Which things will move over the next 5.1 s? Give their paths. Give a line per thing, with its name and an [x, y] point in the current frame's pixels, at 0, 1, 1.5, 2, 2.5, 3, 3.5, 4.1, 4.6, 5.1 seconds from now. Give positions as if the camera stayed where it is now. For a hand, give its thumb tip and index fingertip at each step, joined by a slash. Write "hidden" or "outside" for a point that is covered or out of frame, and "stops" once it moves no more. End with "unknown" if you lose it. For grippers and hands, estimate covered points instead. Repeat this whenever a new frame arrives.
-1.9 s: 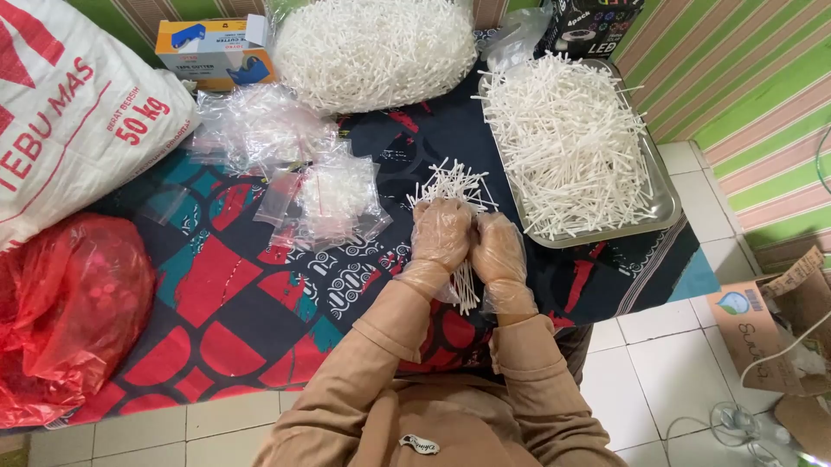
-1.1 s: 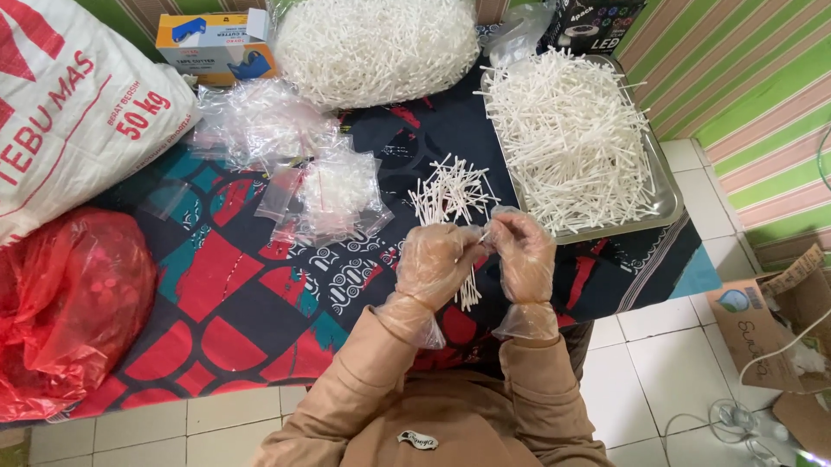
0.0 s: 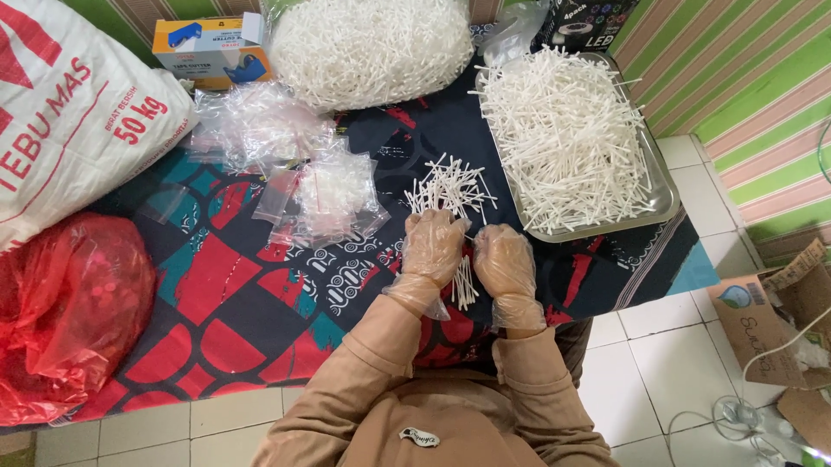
white cotton swab: hidden hidden hidden hidden [459, 241] [491, 270] [484, 266] hidden hidden hidden
left hand: [461, 234]/[464, 231] [452, 276]/[440, 284] [446, 228]/[444, 232] [433, 232]/[436, 239] [449, 257]/[444, 263] [453, 288]/[453, 285] [436, 292]/[437, 283] [445, 298]/[445, 289] [363, 261]/[356, 249] [309, 219]/[290, 200]
right hand: [479, 242]/[483, 242] [473, 268]/[469, 265] [466, 237]/[457, 225] [467, 237]/[457, 221] [453, 255]/[449, 246] [484, 268]/[482, 272] [484, 275]/[485, 268] [479, 281]/[478, 283] [374, 270]/[371, 270] [313, 224]/[316, 194]

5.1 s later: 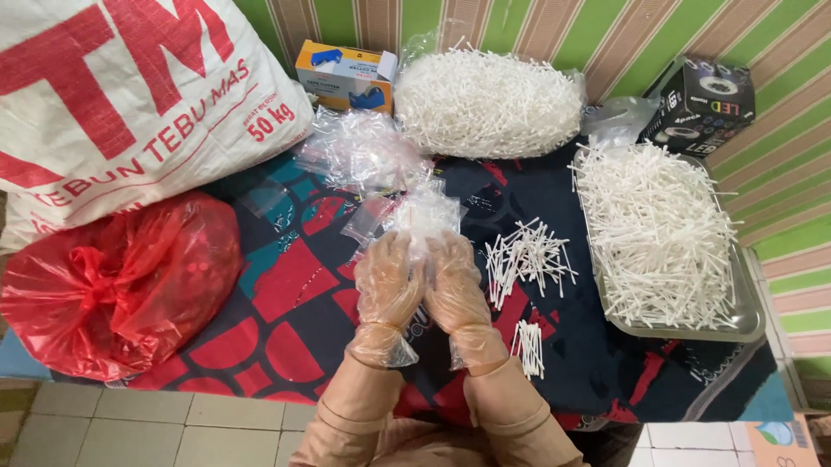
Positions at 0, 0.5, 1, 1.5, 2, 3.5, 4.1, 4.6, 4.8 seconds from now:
small clear zip bag: hidden hidden hidden [455, 275] [475, 319] [479, 323] [509, 352] [515, 367] [509, 364]
left hand: [423, 262]/[408, 241] [417, 262]/[408, 237] [420, 263]/[418, 239] [434, 273]/[439, 270] [457, 315]/[458, 301] [428, 241]/[415, 227] [553, 377]/[494, 292] [562, 387]/[519, 316] [538, 389]/[510, 317]
right hand: [419, 267]/[426, 239] [412, 284]/[428, 270] [415, 286]/[426, 256] [463, 289]/[481, 261] [497, 303]/[494, 298] [498, 334]/[495, 319] [515, 368]/[508, 349] [524, 390]/[518, 379] [517, 387]/[518, 380]

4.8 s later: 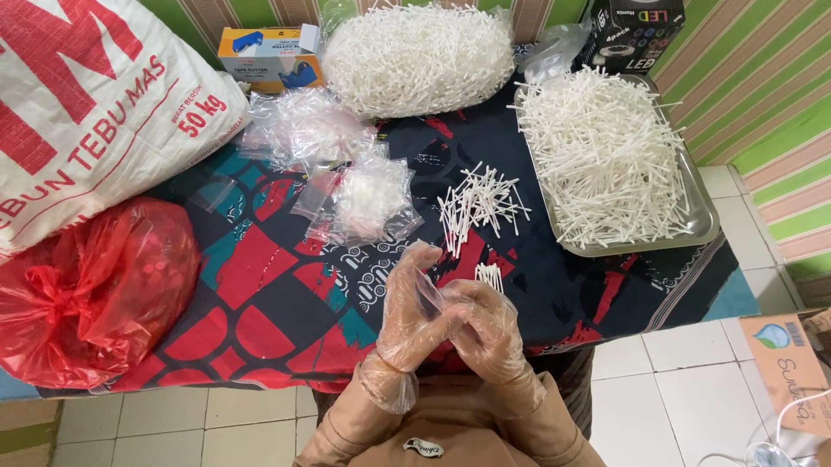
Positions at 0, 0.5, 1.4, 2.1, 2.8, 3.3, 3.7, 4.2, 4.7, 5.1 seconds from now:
small clear zip bag: [432, 296] [440, 303] hidden [426, 305] [430, 305] [439, 307] [458, 311] [416, 290] [431, 299] [447, 303]
white cotton swab: hidden hidden hidden hidden hidden [535, 260] [465, 308] [424, 288] [438, 299] [455, 303]
left hand: [464, 314]/[431, 252] [460, 313]/[451, 273] [456, 330]/[462, 295] [458, 313]/[438, 288] [460, 312]/[443, 287] [470, 315]/[452, 287] [490, 308]/[474, 289] [450, 295]/[424, 268] [471, 309]/[442, 274] [484, 317]/[458, 278]
right hand: [440, 315]/[441, 310] [465, 330]/[459, 309] [437, 328]/[435, 326] [495, 282]/[505, 281] [503, 276]/[507, 279] [529, 271]/[536, 251] [466, 302]/[471, 290] [497, 286]/[511, 282] [511, 280]/[515, 277] [530, 285]/[540, 279]

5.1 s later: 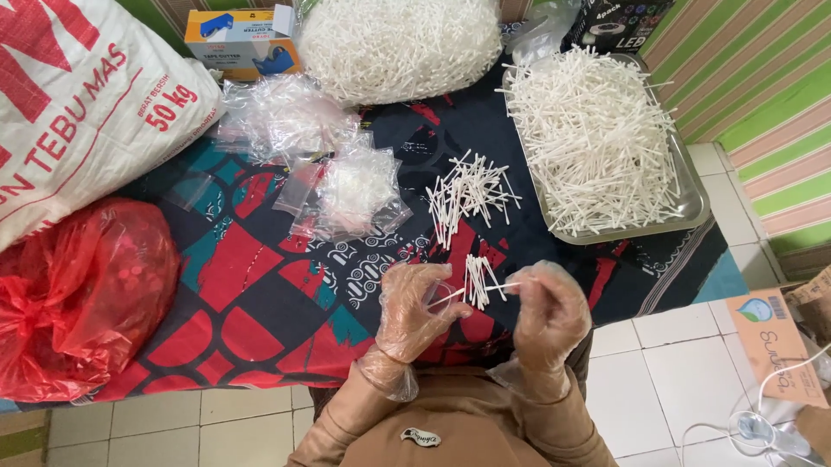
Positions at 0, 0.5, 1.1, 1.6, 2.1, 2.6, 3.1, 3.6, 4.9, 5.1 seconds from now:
small clear zip bag: [438, 298] [444, 302] [447, 313] [432, 308] [423, 304] [446, 311] [444, 311] [416, 301] [417, 298] [407, 293]
white cotton swab: [501, 287] [451, 300] hidden hidden hidden hidden hidden hidden hidden hidden
white cotton swab: hidden hidden hidden hidden [495, 265] [500, 293] [464, 299] hidden hidden hidden
left hand: [476, 312]/[449, 273] [475, 306]/[456, 277] [474, 311]/[462, 285] [469, 317]/[448, 274] [461, 309]/[433, 272] [480, 321]/[462, 278] [476, 322]/[459, 279] [455, 306]/[428, 270] [456, 304]/[431, 270] [446, 296]/[418, 264]
right hand: [523, 278]/[533, 272] [456, 292]/[460, 275] [439, 310]/[447, 298] [498, 273]/[505, 266] [497, 273]/[500, 276] [496, 288]/[512, 272] [469, 292]/[467, 288] [494, 271]/[499, 273] [489, 276]/[496, 264] [482, 276]/[488, 275]

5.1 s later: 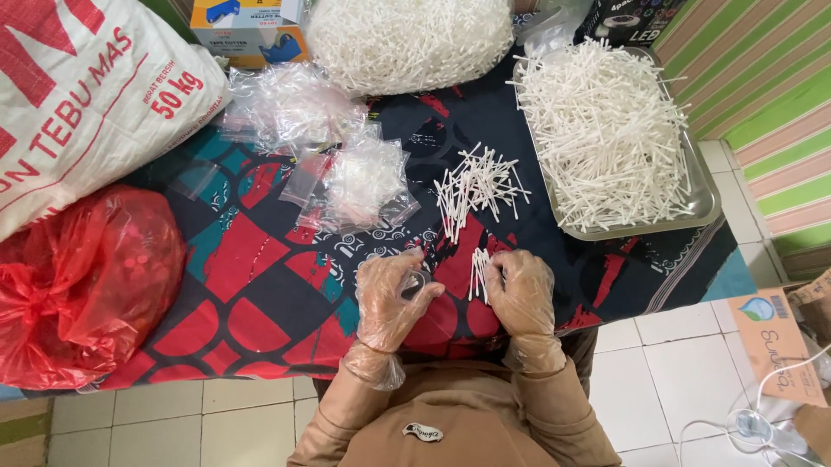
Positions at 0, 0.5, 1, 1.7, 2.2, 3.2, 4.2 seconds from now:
small clear zip bag: [412, 284] [422, 290] [453, 301] [418, 292] [433, 294] [413, 289] [447, 301]
white cotton swab: hidden [525, 247] [469, 292] hidden hidden hidden hidden
left hand: [451, 287]/[423, 255] [464, 297]/[437, 262] [484, 306]/[469, 271] [458, 295]/[433, 264] [469, 300]/[449, 265] [453, 293]/[425, 260] [476, 310]/[461, 277]
right hand: [486, 268]/[492, 267] [520, 259]/[528, 235] [483, 292]/[484, 289] [481, 266]/[485, 262] [514, 258]/[527, 241] [481, 268]/[497, 270] [461, 295]/[472, 293]

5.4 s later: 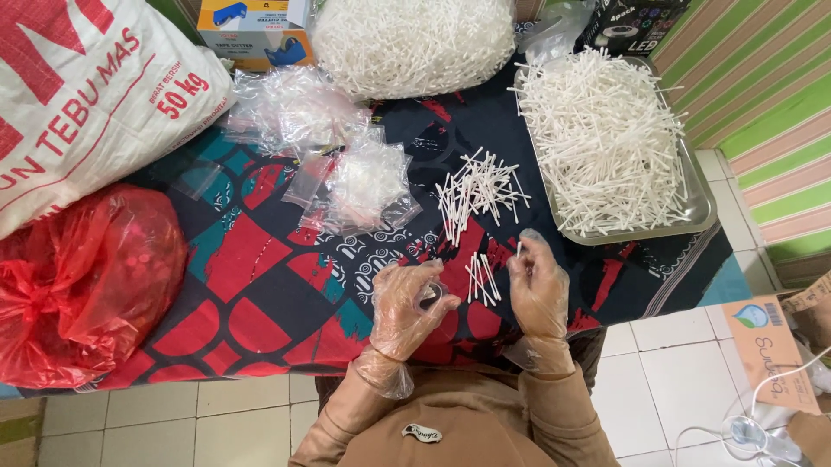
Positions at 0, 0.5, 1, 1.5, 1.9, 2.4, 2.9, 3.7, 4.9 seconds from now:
small clear zip bag: [428, 296] [446, 302] [422, 294] [423, 296] [428, 295] [441, 300] [446, 309] [422, 295] [432, 304]
white cotton swab: [518, 249] [452, 301] hidden hidden hidden hidden hidden hidden hidden
white cotton swab: hidden hidden hidden hidden hidden [510, 286] [451, 305] hidden hidden
left hand: [470, 301]/[442, 269] [473, 308]/[460, 275] [462, 302]/[435, 267] [463, 301]/[438, 269] [465, 303]/[441, 269] [478, 308]/[458, 273] [473, 312]/[465, 282] [460, 301]/[436, 268] [470, 314]/[447, 276]
right hand: [513, 260]/[520, 241] [455, 300]/[458, 292] [473, 278]/[477, 274] [468, 278]/[476, 272] [472, 268]/[481, 270] [515, 283]/[520, 273] [447, 300]/[453, 294] [483, 265]/[491, 267] [475, 281]/[479, 282]

